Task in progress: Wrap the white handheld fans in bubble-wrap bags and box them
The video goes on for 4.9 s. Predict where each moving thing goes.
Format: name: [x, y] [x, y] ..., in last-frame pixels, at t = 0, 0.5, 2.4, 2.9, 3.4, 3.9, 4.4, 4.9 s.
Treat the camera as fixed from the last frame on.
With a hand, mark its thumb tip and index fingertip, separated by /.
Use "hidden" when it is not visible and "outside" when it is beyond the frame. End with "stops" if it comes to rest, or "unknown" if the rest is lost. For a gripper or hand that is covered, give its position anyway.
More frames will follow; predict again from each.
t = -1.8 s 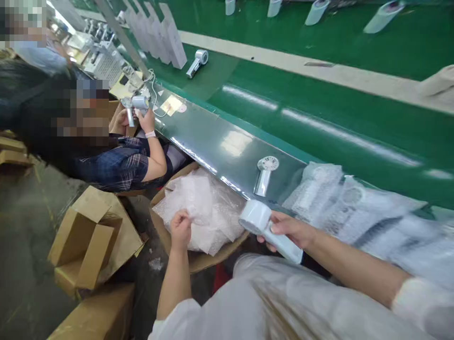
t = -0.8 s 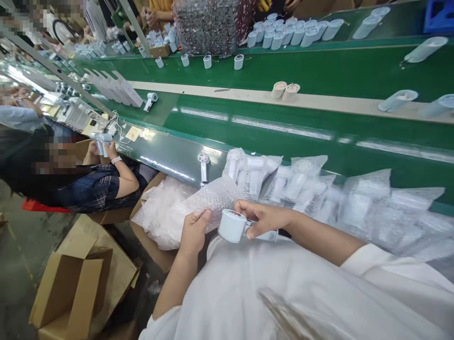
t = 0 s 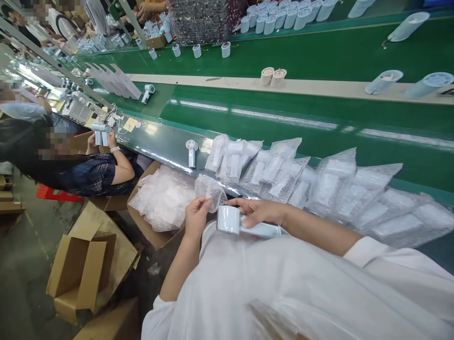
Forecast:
white handheld fan: [245, 224] [245, 211] [257, 154] [254, 157] stops
white handheld fan: [192, 152] [192, 152] [192, 152] [195, 152] [184, 199] [202, 197] [204, 198] [210, 205]
bubble-wrap bag: [211, 192] [211, 183] [256, 156] stops
bubble-wrap bag: hidden hidden hidden [176, 188] [178, 186] [179, 175] [179, 171] [188, 175]
left hand: [210, 201]/[210, 200] [217, 204]/[219, 201] [188, 180]/[185, 180] [174, 188]/[171, 187] [177, 189]/[175, 190] [177, 192]/[180, 189] [178, 192]/[180, 191] [183, 203]/[188, 202]
right hand: [244, 226]/[224, 208] [234, 205]/[235, 201] [247, 153]/[265, 140] [190, 156]/[198, 149] [182, 195]/[184, 184] [196, 193]/[195, 189] [199, 195]/[200, 188] [204, 201]/[204, 189]

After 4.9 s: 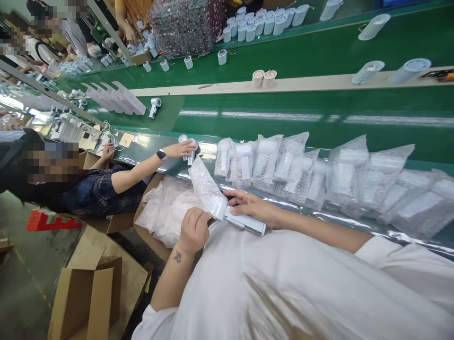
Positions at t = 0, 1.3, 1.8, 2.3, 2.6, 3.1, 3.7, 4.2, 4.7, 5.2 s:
white handheld fan: [236, 215] [231, 203] [256, 192] [309, 163] stops
white handheld fan: [193, 153] [193, 153] [193, 153] [193, 153] [193, 153] [198, 159] [231, 201] [257, 198] [257, 190] [278, 188]
bubble-wrap bag: [205, 186] [233, 203] [257, 194] [308, 163] stops
bubble-wrap bag: hidden hidden hidden hidden hidden [186, 209] [192, 189] [212, 198] [235, 189] [246, 194]
left hand: [207, 217]/[213, 215] [216, 206]/[211, 201] [223, 211]/[225, 208] [190, 199]/[189, 193] [179, 195]/[178, 197] [179, 204]/[182, 207] [190, 191]/[187, 191] [188, 184]/[196, 186] [225, 191]/[216, 183] [228, 183]/[224, 184]
right hand: [230, 212]/[224, 198] [248, 200]/[246, 196] [263, 194]/[259, 175] [298, 169]/[321, 150] [210, 159]/[213, 155] [196, 157]/[198, 156] [226, 198]/[222, 198] [261, 197]/[246, 192] [258, 193]/[247, 184] [281, 189]/[263, 184]

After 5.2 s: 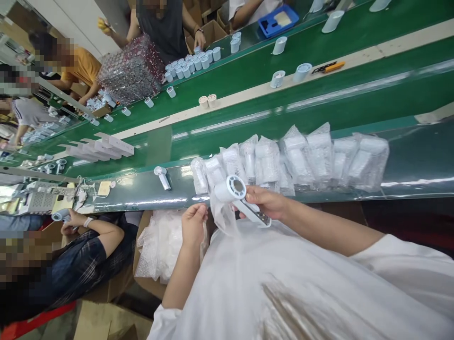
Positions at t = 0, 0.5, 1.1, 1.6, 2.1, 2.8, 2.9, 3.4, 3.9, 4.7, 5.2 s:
white handheld fan: [243, 198] [246, 211] [240, 220] [242, 219] [238, 216] [233, 213] [234, 217] [236, 225] [184, 187] [185, 181] [185, 181]
white handheld fan: [162, 177] [162, 177] [162, 177] [162, 177] [162, 177] [162, 177] [162, 177] [162, 177] [162, 177] [163, 180] [171, 214]
bubble-wrap bag: [222, 212] [212, 201] [214, 198] [204, 194] [210, 187] [209, 195] [217, 209] [234, 224] [185, 188] [185, 181] [185, 181]
bubble-wrap bag: hidden hidden hidden hidden hidden hidden hidden hidden hidden [143, 237] [162, 216]
left hand: [204, 206]/[203, 207] [205, 200]/[206, 201] [211, 203]/[213, 205] [215, 216]/[221, 213] [207, 214]/[210, 211] [223, 226]/[227, 225] [224, 224]/[227, 222] [218, 230]/[225, 230] [172, 240]/[174, 244] [143, 241]/[145, 243] [159, 227]/[158, 222]
right hand: [244, 199]/[232, 197] [244, 203]/[238, 204] [234, 215]/[228, 214] [232, 213]/[222, 204] unknown

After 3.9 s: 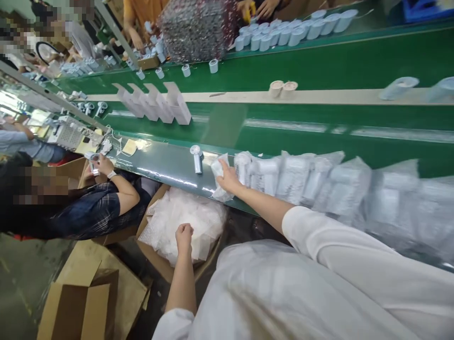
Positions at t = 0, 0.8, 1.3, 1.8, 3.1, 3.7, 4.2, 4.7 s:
white handheld fan: [196, 158] [198, 159] [224, 208] [279, 217] [294, 261] [285, 266] [288, 258] [289, 252]
bubble-wrap bag: hidden [160, 209] [199, 201] [229, 214] [265, 227] [256, 222] [255, 218] [243, 207]
left hand: [190, 224]/[191, 228] [159, 212]/[160, 214] [195, 213]/[191, 206] [225, 221]/[214, 229] [255, 238]/[252, 235] [249, 235]/[243, 235] [256, 243]/[250, 235] [247, 240]/[253, 240]
right hand: [219, 177]/[220, 161] [195, 164]/[199, 159] [235, 216]/[223, 212] [289, 232]/[266, 217] [304, 281]/[269, 234] [288, 271]/[266, 239] [286, 255]/[259, 237] [280, 243]/[268, 225]

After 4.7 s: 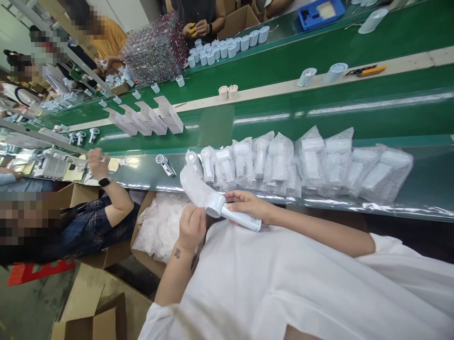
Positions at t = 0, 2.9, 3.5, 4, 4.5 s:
white handheld fan: [233, 212] [176, 120] [196, 120] [215, 109] [215, 109]
white handheld fan: [165, 164] [165, 164] [167, 166] [169, 168] [164, 188]
bubble-wrap bag: [199, 188] [175, 119] [196, 120] [215, 108] [215, 108]
left hand: [204, 213]/[208, 211] [171, 110]/[170, 103] [171, 127]/[171, 122] [159, 242]/[158, 242] unknown
right hand: [226, 208]/[223, 199] [189, 113]/[183, 106] [195, 113]/[191, 104] [166, 169]/[174, 160] [158, 188]/[161, 186]

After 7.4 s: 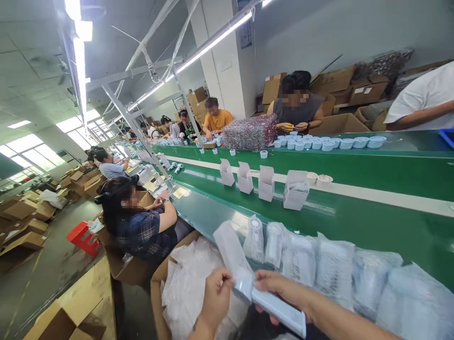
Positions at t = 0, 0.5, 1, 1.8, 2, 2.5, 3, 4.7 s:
white handheld fan: [270, 301] [295, 315] [330, 325] [265, 181] [281, 163] [279, 166] [297, 178] hidden
bubble-wrap bag: [231, 251] [258, 273] [330, 322] [262, 179] [278, 162] [277, 165] [297, 178] hidden
left hand: [230, 278]/[229, 282] [269, 298]/[264, 293] [308, 328]/[291, 316] [258, 175]/[252, 175] [273, 162]/[269, 160] [267, 160]/[263, 160] [295, 175]/[303, 179] [281, 165]/[283, 166]
right hand: [254, 282]/[255, 283] [282, 292]/[288, 295] [353, 325]/[357, 330] [292, 184]/[285, 176] [290, 178]/[286, 173] [291, 184]/[288, 177] [298, 185]/[294, 179] [283, 178]/[276, 172]

